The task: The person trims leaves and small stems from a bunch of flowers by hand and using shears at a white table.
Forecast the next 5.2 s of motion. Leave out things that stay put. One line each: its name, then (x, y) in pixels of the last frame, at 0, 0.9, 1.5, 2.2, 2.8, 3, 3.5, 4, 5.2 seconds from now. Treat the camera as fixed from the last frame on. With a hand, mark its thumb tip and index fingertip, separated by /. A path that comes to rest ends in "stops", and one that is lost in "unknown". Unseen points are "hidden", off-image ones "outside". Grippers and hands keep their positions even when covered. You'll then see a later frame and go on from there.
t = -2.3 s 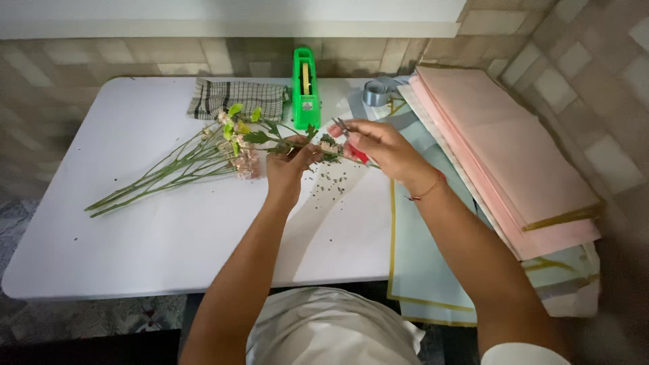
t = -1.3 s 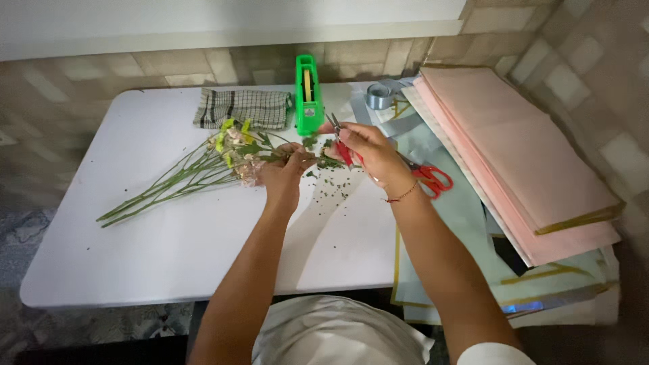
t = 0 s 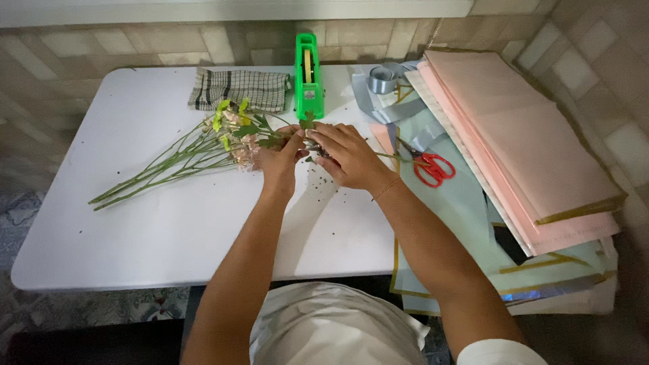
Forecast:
red-handled pruning shears: (322, 152) (327, 147) (321, 140) (334, 167) (323, 167) (322, 169) (327, 167) stops
left hand: (301, 133)/(300, 131) (290, 127)/(292, 123) (295, 127)/(291, 120) (301, 136)/(280, 110) (296, 139)/(243, 111) (297, 137)/(244, 109) (302, 140)/(261, 101) (303, 138)/(274, 105) (304, 140)/(289, 111)
right hand: (313, 157)/(306, 135) (319, 150)/(312, 124) (316, 138)/(308, 129) (327, 143)/(315, 161) (313, 152)/(311, 168) (313, 158)/(309, 170) (311, 154)/(312, 171) (318, 159)/(323, 171) (319, 155)/(315, 171)

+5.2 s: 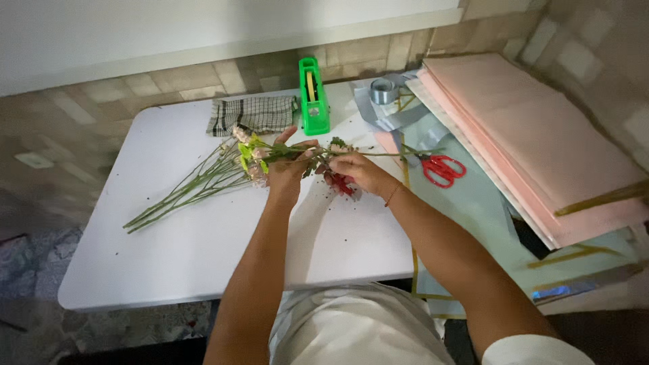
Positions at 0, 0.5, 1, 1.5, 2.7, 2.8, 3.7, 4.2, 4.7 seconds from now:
right hand: (326, 164)/(324, 180) (327, 162)/(328, 181) (326, 161)/(332, 180) (326, 160)/(338, 181) (329, 162)/(336, 181) (328, 162)/(337, 181) (328, 163)/(340, 182) (329, 164)/(344, 183) (328, 164)/(335, 183)

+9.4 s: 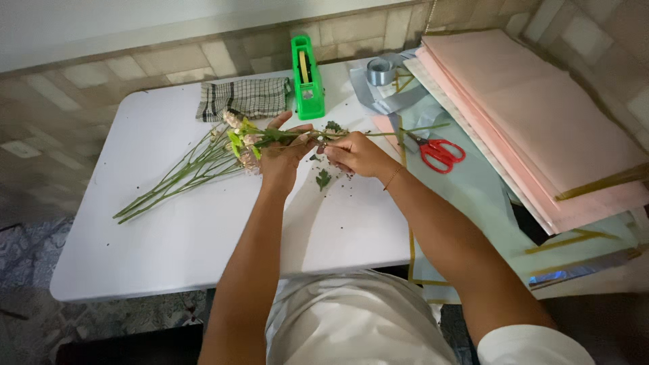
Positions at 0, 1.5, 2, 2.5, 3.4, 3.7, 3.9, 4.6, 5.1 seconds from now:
red-handled pruning shears: (333, 157) (330, 140) (324, 142) stops
left hand: (304, 137)/(291, 115) (301, 130)/(302, 125) (301, 128)/(300, 126) (311, 128)/(302, 119) (303, 130)/(302, 122) stops
right hand: (323, 148)/(339, 169) (321, 135)/(322, 121) (315, 141)/(317, 127) (311, 143)/(315, 127) (314, 142)/(321, 129) (315, 141)/(319, 129) (313, 144)/(318, 130) stops

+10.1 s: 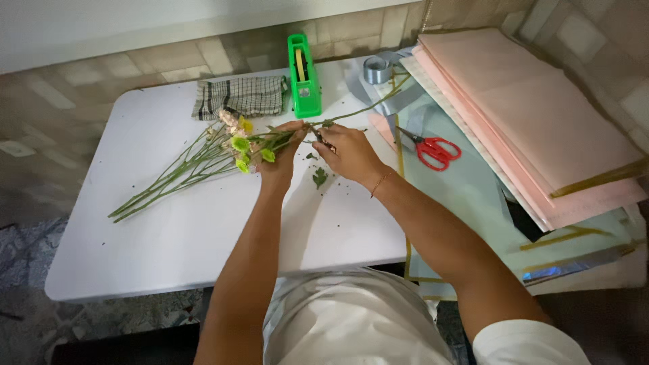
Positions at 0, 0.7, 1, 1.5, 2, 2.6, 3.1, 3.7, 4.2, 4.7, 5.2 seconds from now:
green chrysanthemum stem: (296, 129) (296, 129) (295, 126) (294, 127) (294, 129) (290, 125) (288, 123) (282, 103) (244, 122) (209, 138) (317, 57)
red-handled pruning shears: (324, 142) (322, 142) (324, 141) (322, 142) (321, 144) (337, 134) (334, 140) (336, 136) (327, 152) (346, 138) (353, 141)
left hand: (299, 132)/(301, 126) (302, 129)/(302, 124) (307, 124)/(300, 128) (305, 128)/(301, 125) (303, 130)/(302, 130) (299, 125)/(299, 121) (289, 126)/(291, 120) (278, 125)/(279, 122) (257, 123)/(265, 118) (237, 136)/(247, 122) (278, 84)/(290, 69)
right hand: (317, 143)/(316, 133) (314, 145)/(316, 132) (316, 140)/(317, 132) (313, 141)/(316, 131) (312, 141)/(314, 134) (325, 127)/(326, 120) (319, 137)/(322, 118) (326, 128)/(323, 107) (311, 157)/(306, 123) (329, 129)/(334, 104) (341, 121)/(336, 89)

